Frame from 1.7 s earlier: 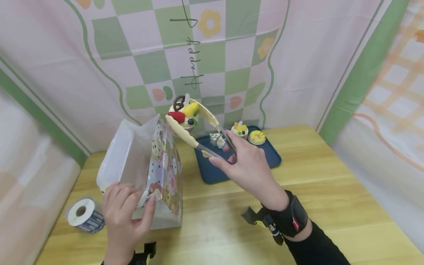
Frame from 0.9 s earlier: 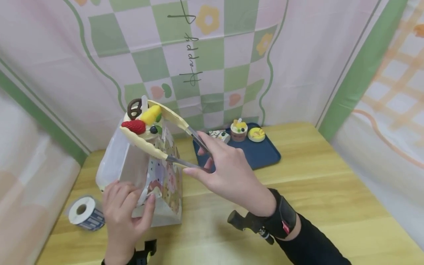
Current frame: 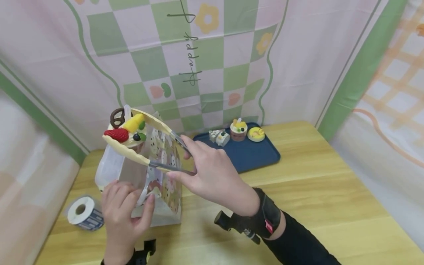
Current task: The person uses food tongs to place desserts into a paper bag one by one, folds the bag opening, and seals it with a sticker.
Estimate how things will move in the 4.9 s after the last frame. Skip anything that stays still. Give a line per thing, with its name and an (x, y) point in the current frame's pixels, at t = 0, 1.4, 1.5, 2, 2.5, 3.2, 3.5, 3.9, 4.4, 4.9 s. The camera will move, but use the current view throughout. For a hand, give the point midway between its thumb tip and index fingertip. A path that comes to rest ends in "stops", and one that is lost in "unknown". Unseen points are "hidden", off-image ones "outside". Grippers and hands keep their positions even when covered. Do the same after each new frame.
metal food tongs with cream tips: (150, 162) (206, 146) (208, 146) (222, 143) (231, 140) (237, 139) (238, 140) (239, 141) (239, 144) (239, 146)
right hand: (184, 155) (229, 149) (231, 148) (243, 144) (251, 142) (257, 142) (258, 144) (260, 146) (260, 150) (260, 150)

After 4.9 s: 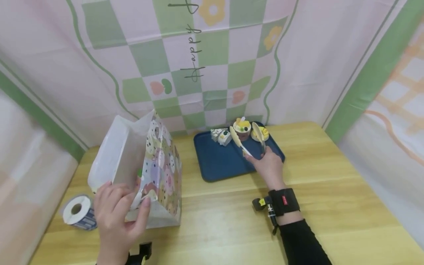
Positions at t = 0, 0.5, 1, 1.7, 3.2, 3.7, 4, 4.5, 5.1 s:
metal food tongs with cream tips: (242, 146) (242, 146) (243, 146) (244, 143) (236, 141) (225, 144) (218, 145) (207, 145) (193, 148)
cupcake with mango and blueberry topping: (242, 129) (242, 129) (243, 128) (242, 124) (230, 114) (213, 114) (202, 113) (184, 110) (164, 111)
right hand: (264, 151) (263, 153) (263, 153) (262, 152) (258, 144) (250, 146) (246, 145) (236, 145) (223, 146)

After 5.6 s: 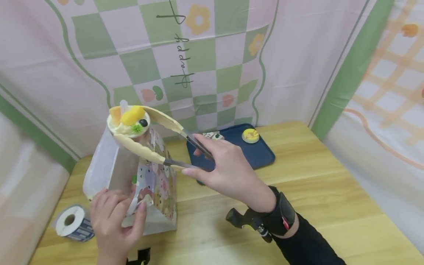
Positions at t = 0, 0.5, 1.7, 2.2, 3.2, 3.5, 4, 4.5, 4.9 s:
metal food tongs with cream tips: (166, 160) (150, 173) (167, 172) (201, 157) (227, 148) (231, 145) (240, 142) (246, 140) (248, 141)
cupcake with mango and blueberry topping: (129, 124) (112, 140) hidden hidden hidden hidden hidden hidden hidden
right hand: (197, 153) (182, 163) (199, 162) (229, 155) (252, 148) (255, 146) (263, 143) (268, 145) (270, 146)

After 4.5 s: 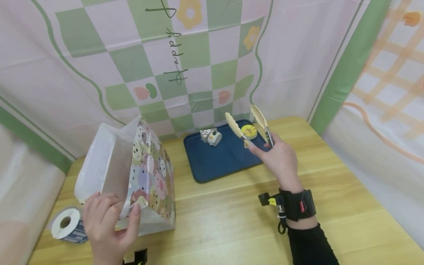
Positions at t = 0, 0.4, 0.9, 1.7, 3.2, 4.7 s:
metal food tongs with cream tips: (243, 137) (245, 138) (246, 139) (246, 144) (249, 146) (245, 138)
yellow glazed donut: (249, 132) (249, 132) (249, 132) (249, 132) (247, 130) (239, 119)
right hand: (265, 141) (268, 142) (268, 146) (268, 151) (268, 151) (264, 140)

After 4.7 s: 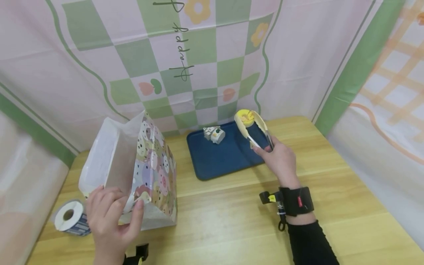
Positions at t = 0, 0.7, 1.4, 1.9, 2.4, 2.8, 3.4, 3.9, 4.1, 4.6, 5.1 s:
metal food tongs with cream tips: (249, 138) (246, 136) (239, 137) (233, 140) (225, 142) (215, 144) (195, 151) (173, 161) (164, 163) (148, 173) (141, 177)
yellow glazed donut: (244, 118) (240, 113) (232, 113) (223, 114) (211, 115) (199, 116) (173, 121) (144, 130) (134, 131) (114, 143) (107, 150)
right hand: (269, 140) (267, 138) (260, 141) (253, 146) (250, 143) (242, 144) (225, 148) (205, 154) (197, 156) (182, 163) (174, 163)

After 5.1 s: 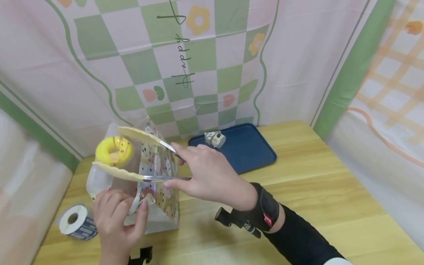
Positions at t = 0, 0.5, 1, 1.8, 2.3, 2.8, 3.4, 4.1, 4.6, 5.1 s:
metal food tongs with cream tips: (145, 177) (175, 165) (196, 156) (211, 149) (215, 148) (218, 149) (220, 152) (223, 153) stops
right hand: (177, 165) (206, 154) (225, 150) (237, 146) (241, 145) (243, 147) (244, 149) (246, 152) stops

